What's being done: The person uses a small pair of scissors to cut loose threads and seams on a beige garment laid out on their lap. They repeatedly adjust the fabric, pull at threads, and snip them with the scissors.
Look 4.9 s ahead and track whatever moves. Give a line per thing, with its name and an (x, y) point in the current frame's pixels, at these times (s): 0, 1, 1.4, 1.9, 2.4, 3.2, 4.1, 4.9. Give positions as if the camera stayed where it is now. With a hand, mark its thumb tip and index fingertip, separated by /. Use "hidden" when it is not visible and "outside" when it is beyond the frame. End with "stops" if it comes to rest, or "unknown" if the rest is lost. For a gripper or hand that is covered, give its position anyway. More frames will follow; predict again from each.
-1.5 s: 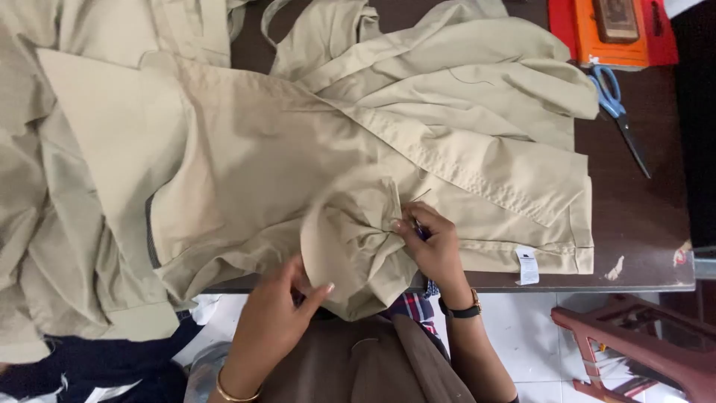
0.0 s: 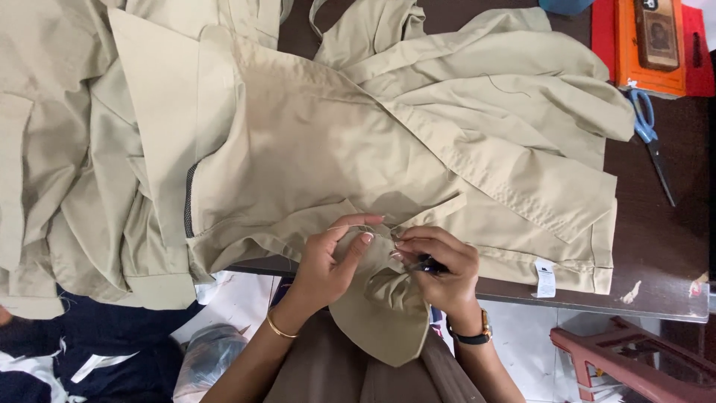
small dark thread snips: (427, 264) (428, 245) (442, 255) (414, 263) (413, 257) (370, 243) (388, 230) (389, 232)
left hand: (365, 235)/(382, 221) (381, 245)/(387, 236) (383, 231)/(382, 233) (383, 236)/(389, 242) (366, 236)/(387, 249) (357, 213)/(357, 216) (289, 329)/(285, 309) (317, 195)/(325, 194)
right hand: (395, 249)/(399, 251) (401, 236)/(402, 243) (425, 252)/(428, 250) (403, 267)/(412, 257) (404, 261)/(415, 263) (360, 251)/(375, 248) (382, 233)/(380, 228) (385, 235)/(384, 231)

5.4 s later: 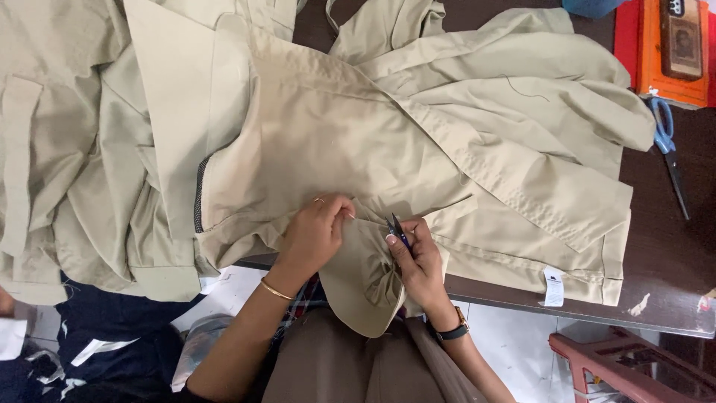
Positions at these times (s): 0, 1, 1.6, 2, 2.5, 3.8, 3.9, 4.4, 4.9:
small dark thread snips: (399, 233) (400, 235) (399, 236) (374, 246) (379, 248) (384, 241) (378, 239) (371, 241) (371, 240)
left hand: (344, 211)/(349, 215) (345, 208)/(348, 221) (346, 215)/(345, 229) (346, 213)/(350, 230) (345, 214)/(349, 229) (358, 212)/(350, 217) (353, 211)/(353, 221) (352, 214)/(354, 225) (343, 217)/(355, 228)
right hand: (395, 237)/(396, 231) (392, 236)/(396, 232) (388, 238)/(393, 233) (366, 251)/(377, 244) (370, 255)/(381, 244) (374, 251)/(383, 238) (367, 247)/(382, 237) (358, 247)/(376, 240) (359, 241)/(373, 240)

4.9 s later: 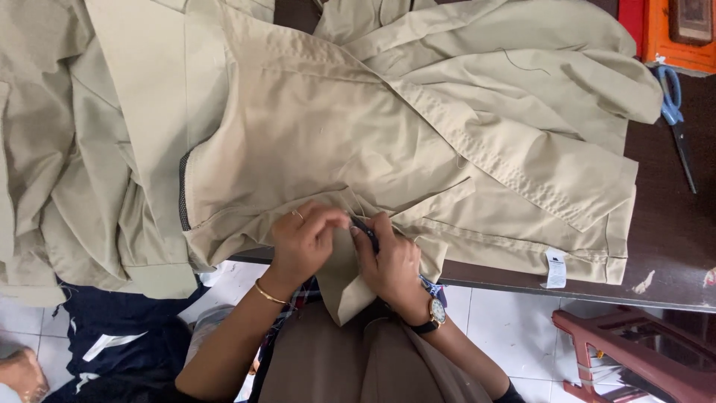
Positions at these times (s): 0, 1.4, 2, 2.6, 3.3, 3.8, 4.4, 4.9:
small dark thread snips: (366, 229) (384, 243) (386, 244) (402, 236) (395, 247) (397, 246) (413, 239) (410, 240)
left hand: (333, 208)/(346, 219) (347, 239)/(344, 216) (347, 242)/(341, 216) (349, 226)/(350, 205) (349, 229)/(357, 207) (347, 228)/(354, 211) (351, 228)/(357, 216) (233, 284)/(258, 267)
right hand: (353, 232)/(367, 229) (375, 250)/(381, 237) (376, 246)/(382, 239) (394, 239)/(396, 231) (382, 251)/(391, 241) (389, 251)/(395, 241) (409, 241)/(406, 235) (391, 241)/(391, 221)

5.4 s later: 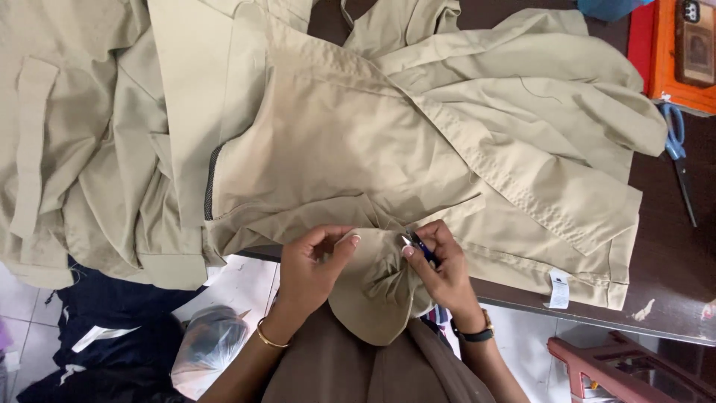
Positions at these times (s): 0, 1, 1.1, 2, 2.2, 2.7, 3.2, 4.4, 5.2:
small dark thread snips: (421, 249) (411, 264) (414, 263) (421, 270) (416, 270) (415, 272) (419, 248) (425, 257) (419, 263)
left hand: (354, 240)/(353, 230) (370, 253)/(362, 266) (370, 252)/(362, 265) (390, 253)/(379, 267) (391, 256)/(382, 268) (392, 257)/(377, 273) (400, 262)/(390, 281) (379, 245)/(387, 252) (390, 253)/(399, 263)
right hand: (407, 249)/(409, 238) (396, 258)/(398, 260) (403, 255)/(403, 258) (407, 272)/(420, 270) (403, 271)/(413, 270) (403, 271)/(417, 279) (407, 251)/(407, 268) (408, 260)/(401, 262) (412, 263)/(423, 257)

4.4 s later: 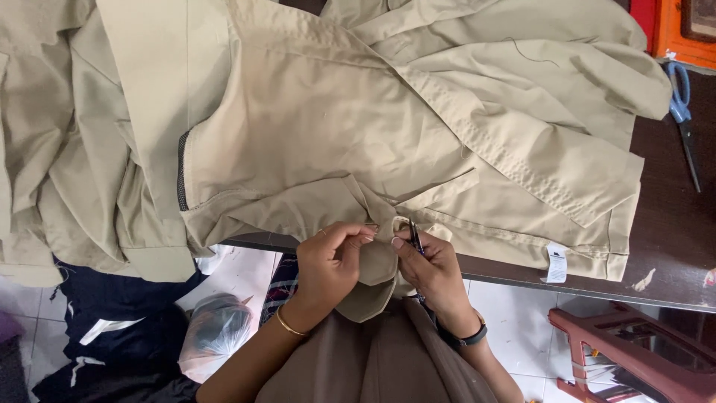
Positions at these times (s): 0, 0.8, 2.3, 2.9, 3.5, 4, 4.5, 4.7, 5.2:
beige jacket: (380, 134) (381, 136) (382, 141) (381, 138) (387, 139) (391, 144) (393, 140) (395, 139) (381, 142)
small dark thread snips: (415, 238) (408, 245) (476, 235) (467, 233) (478, 223) (492, 226) stops
left hand: (364, 228)/(373, 235) (375, 236)/(385, 246) (287, 298)/(279, 301) (392, 256)/(387, 235) (249, 319)/(218, 312) (307, 238)/(312, 238) (215, 275)/(222, 275) (220, 231)/(200, 226) (213, 216)/(201, 207)
right hand: (397, 242)/(390, 244) (400, 245)/(411, 239) (457, 234)/(454, 231) (449, 231)/(443, 231) (459, 222)/(454, 220) (473, 219)/(471, 225) (470, 216)/(466, 222) stops

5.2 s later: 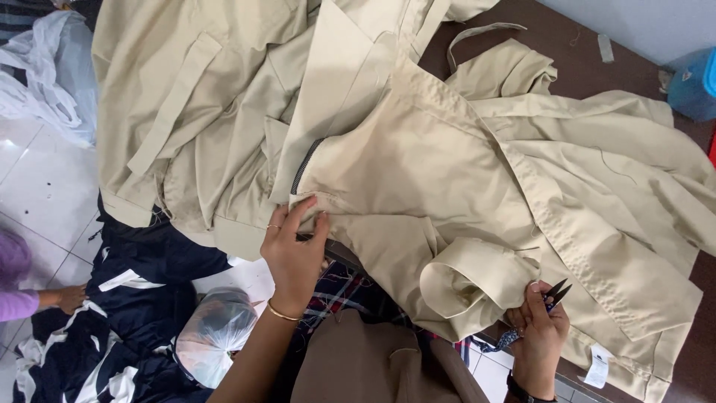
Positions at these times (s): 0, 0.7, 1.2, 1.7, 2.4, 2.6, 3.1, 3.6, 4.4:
beige jacket: (479, 196) (476, 196) (475, 195) (474, 194) (505, 198) (498, 199) (505, 202) (480, 205) (490, 206)
small dark thread snips: (552, 298) (553, 298) (551, 295) (552, 294) (542, 287) (610, 285) outside outside (525, 285)
left hand: (317, 212)/(315, 201) (284, 216)/(295, 211) (310, 268)/(316, 258) (288, 287)/(279, 304) (407, 283)/(442, 271) (385, 283)/(408, 279) (311, 113)/(299, 110) (248, 66)/(243, 60) (425, 246)/(425, 166)
right hand: (533, 285)/(529, 291) (533, 285)/(527, 292) (532, 282)/(527, 289) (532, 282)/(527, 288) (519, 275)/(513, 261) (569, 290)/(601, 266) outside outside (530, 297)/(521, 273)

